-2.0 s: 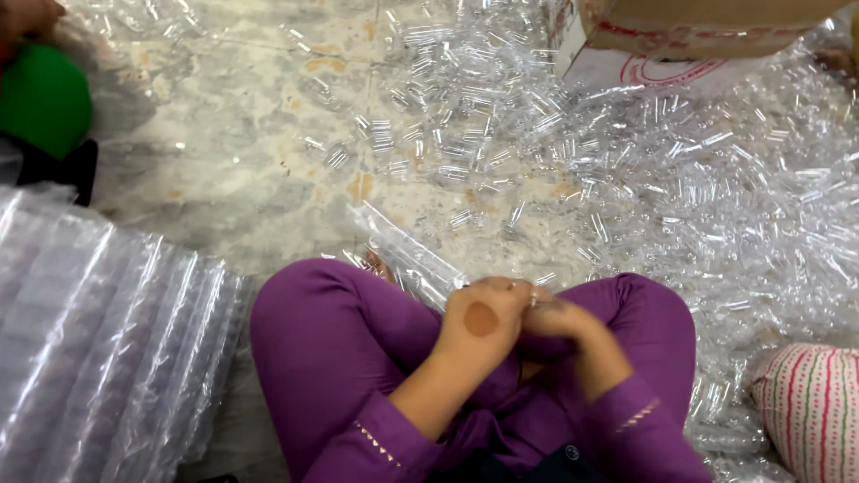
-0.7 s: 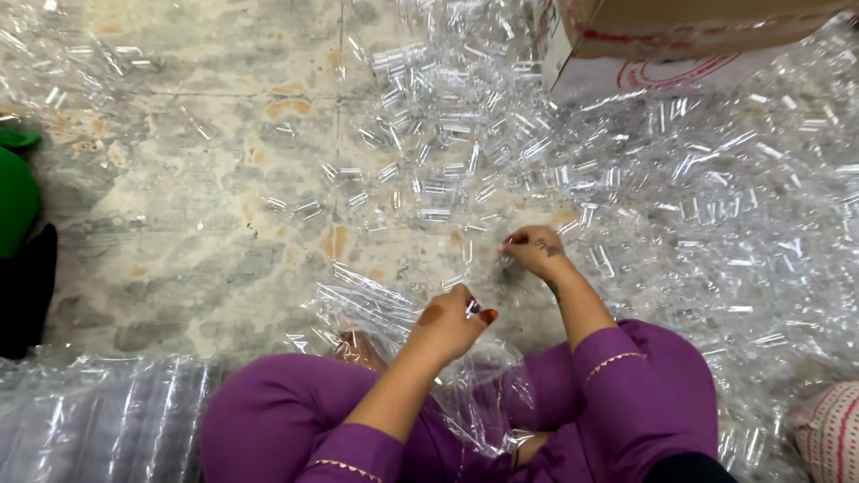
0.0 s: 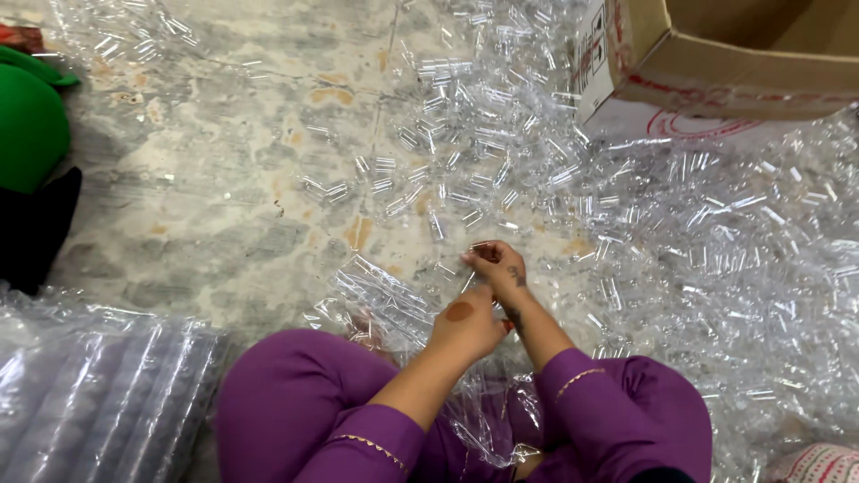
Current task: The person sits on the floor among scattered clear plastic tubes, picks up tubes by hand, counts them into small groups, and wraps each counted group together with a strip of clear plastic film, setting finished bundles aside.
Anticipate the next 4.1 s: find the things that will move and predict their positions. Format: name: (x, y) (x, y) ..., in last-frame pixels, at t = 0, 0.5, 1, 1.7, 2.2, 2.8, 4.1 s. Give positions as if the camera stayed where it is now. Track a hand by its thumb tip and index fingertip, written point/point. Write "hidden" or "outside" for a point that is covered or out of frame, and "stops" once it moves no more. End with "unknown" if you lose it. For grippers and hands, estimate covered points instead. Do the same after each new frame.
stack of clear plastic tubes: (481, 293) (490, 256) (475, 247) (482, 241) (538, 267) (530, 243) (549, 305)
left hand: (509, 327)/(490, 299) (504, 264)/(484, 244) (487, 254)/(461, 233) (456, 206)/(488, 190) (517, 263)/(526, 258) (532, 262)/(525, 221) (559, 334)/(535, 300)
right hand: (465, 249)/(473, 243) (516, 236)/(495, 247) (490, 261)/(498, 256) (440, 307)/(433, 291) (594, 236)/(586, 202) (491, 202)/(477, 189) (610, 262)/(595, 264)

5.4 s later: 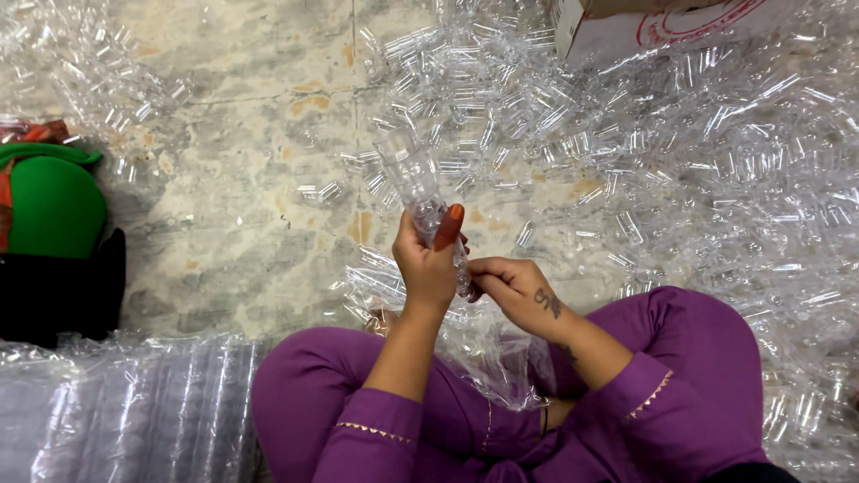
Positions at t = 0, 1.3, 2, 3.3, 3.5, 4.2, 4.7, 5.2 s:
clear plastic bag with rows of tubes: (436, 325) (436, 325) (407, 284) (444, 277) (448, 274) (440, 285) (421, 280) (432, 277)
stack of clear plastic tubes: (427, 212) (489, 232) (430, 292) hidden hidden hidden hidden hidden
left hand: (457, 213)/(445, 215) (413, 211)/(417, 211) (535, 289)/(533, 282) (520, 365)/(514, 355) (542, 334)/(538, 339) (575, 363)/(569, 375) (555, 366)/(553, 371) (547, 365)/(547, 371)
right hand: (476, 279)/(461, 268) (579, 237)/(552, 205) (471, 328)/(456, 300) (550, 262)/(541, 241) (574, 307)/(574, 278) (509, 303)/(503, 282) (477, 289)/(471, 272) (591, 278)/(591, 246)

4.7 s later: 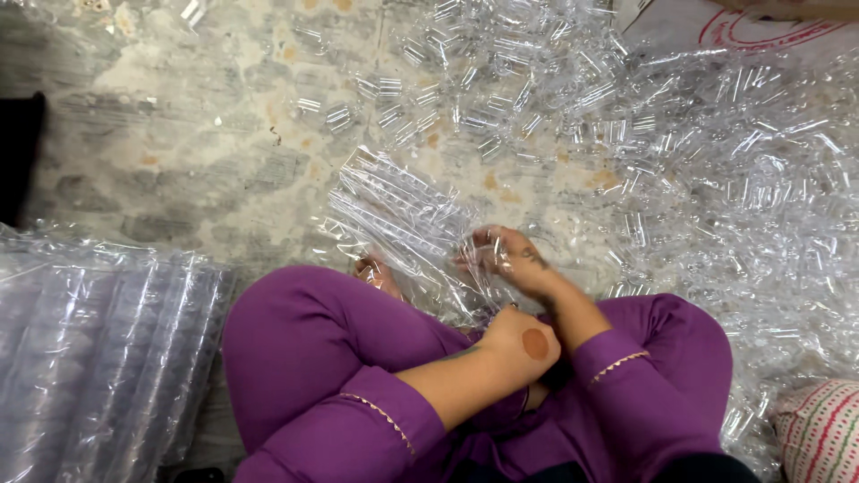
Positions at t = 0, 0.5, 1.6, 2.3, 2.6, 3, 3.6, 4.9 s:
clear plastic bag with rows of tubes: (409, 235) (424, 236) (419, 234) (409, 230) (407, 227) (400, 224) (399, 215) (408, 219)
left hand: (535, 348)/(531, 353) (528, 347)/(525, 352) (536, 342)/(533, 345) (545, 342)/(544, 346) (533, 345)/(534, 345) (518, 350)/(522, 340) (525, 342)/(526, 332) (561, 266)/(530, 208)
right hand: (474, 258)/(470, 239) (580, 269)/(587, 238) (502, 262)/(507, 225) (489, 280)/(500, 267) (467, 258)/(471, 253) (501, 244)/(494, 231) (443, 135)/(438, 77) (565, 229)/(561, 206)

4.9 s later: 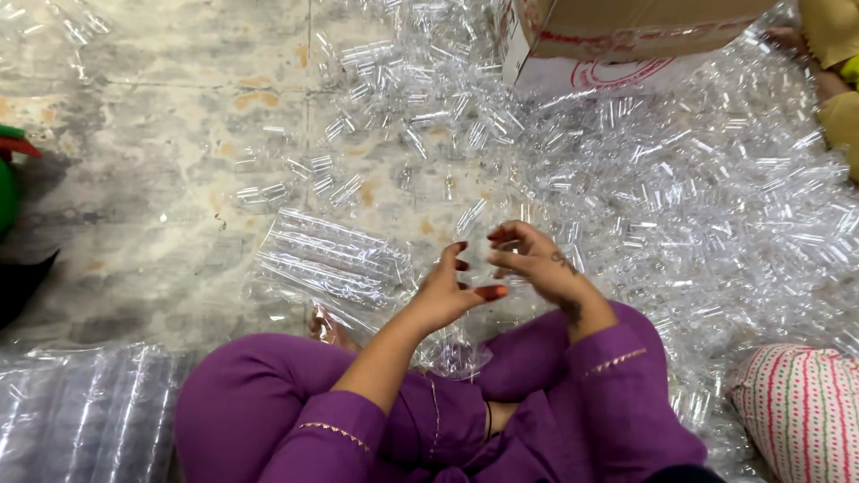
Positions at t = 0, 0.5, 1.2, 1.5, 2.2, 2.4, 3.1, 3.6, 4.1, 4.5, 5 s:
stack of clear plastic tubes: (478, 262) (438, 266) (441, 256) (456, 269) (437, 269) (440, 275) (446, 254) (460, 262) (458, 244) (445, 240) (448, 236)
left hand: (497, 290)/(463, 244) (452, 260)/(441, 257) (458, 262)/(437, 244) (465, 285)/(446, 250) (464, 272)/(439, 257) (464, 280)/(439, 263) (469, 264)/(438, 220) (449, 253)/(451, 230) (439, 224)/(440, 203) (392, 222)/(432, 199) (406, 224)/(432, 196)
right hand: (496, 257)/(491, 237) (469, 321)/(451, 289) (488, 247)/(485, 202) (475, 271)/(468, 211) (461, 241)/(466, 203) (464, 249)/(466, 232) (506, 216)/(512, 196) (476, 217)/(469, 202) (538, 241)/(561, 227) (485, 236)/(495, 226) (486, 240)/(485, 240)

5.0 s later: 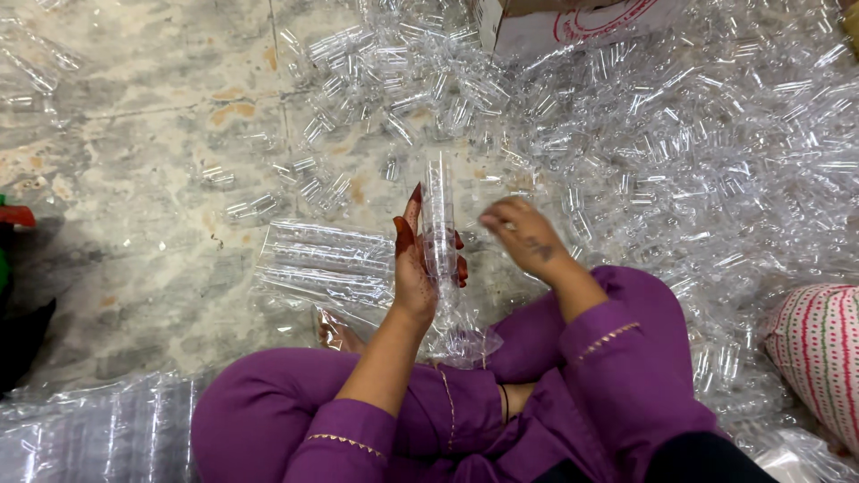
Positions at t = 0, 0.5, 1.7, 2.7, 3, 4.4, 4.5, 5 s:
clear plastic bag with rows of tubes: (342, 275) (342, 275) (342, 275) (351, 274) (350, 277) (363, 276) stops
stack of clear plastic tubes: (439, 225) (448, 227) (450, 200) (459, 275) (443, 290) (391, 287) (391, 289) (369, 286)
left hand: (391, 220)/(418, 186) (406, 219)/(428, 187) (402, 241)/(427, 182) (416, 334)/(414, 322) (469, 355)/(468, 345) (480, 287)/(481, 263) (479, 286)/(479, 266) (492, 293)/(491, 280)
right hand: (482, 222)/(482, 221) (499, 224)/(514, 223) (468, 242)/(460, 183) (535, 248)/(510, 242) (507, 278)/(483, 267) (487, 296)/(482, 290) (484, 297)/(479, 289) (433, 305)/(413, 272)

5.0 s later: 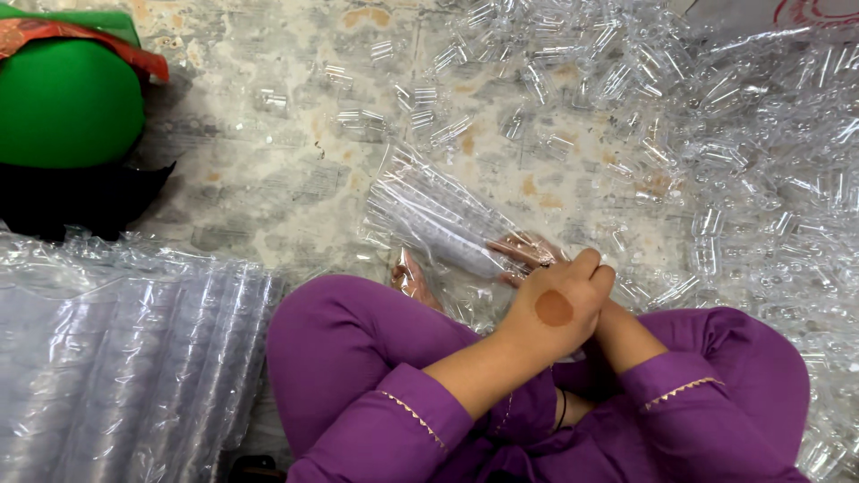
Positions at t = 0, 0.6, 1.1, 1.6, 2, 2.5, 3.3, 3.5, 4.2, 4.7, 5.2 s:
clear plastic bag with rows of tubes: (454, 231) (435, 225) (441, 219) stops
short stack of clear plastic tubes: hidden hidden hidden hidden (651, 242) (546, 229) (542, 241) (537, 234) (526, 211) (564, 242) (550, 225)
handful of clear plastic tubes: hidden hidden hidden hidden (674, 253) (648, 239) (637, 245) (638, 235) (641, 226) (615, 245) (616, 256)
left hand: (591, 299)/(596, 286) (597, 313)/(599, 304) (599, 303)/(602, 300) (583, 279)/(592, 271) (601, 249)/(587, 212) (575, 235)/(571, 222) (575, 247)/(577, 245) (570, 232)/(566, 225) (524, 209)/(517, 188) (594, 254)/(580, 217) (590, 254)/(577, 231)
right hand: (508, 282)/(499, 242) (486, 272)/(479, 245) (549, 266)/(539, 235) (608, 228)/(628, 163) (677, 254)/(672, 201) (653, 258)/(652, 196) (616, 261)/(616, 220) (632, 246)/(638, 221) (629, 227)/(629, 217) (600, 236)/(585, 236) (712, 218)/(629, 170)

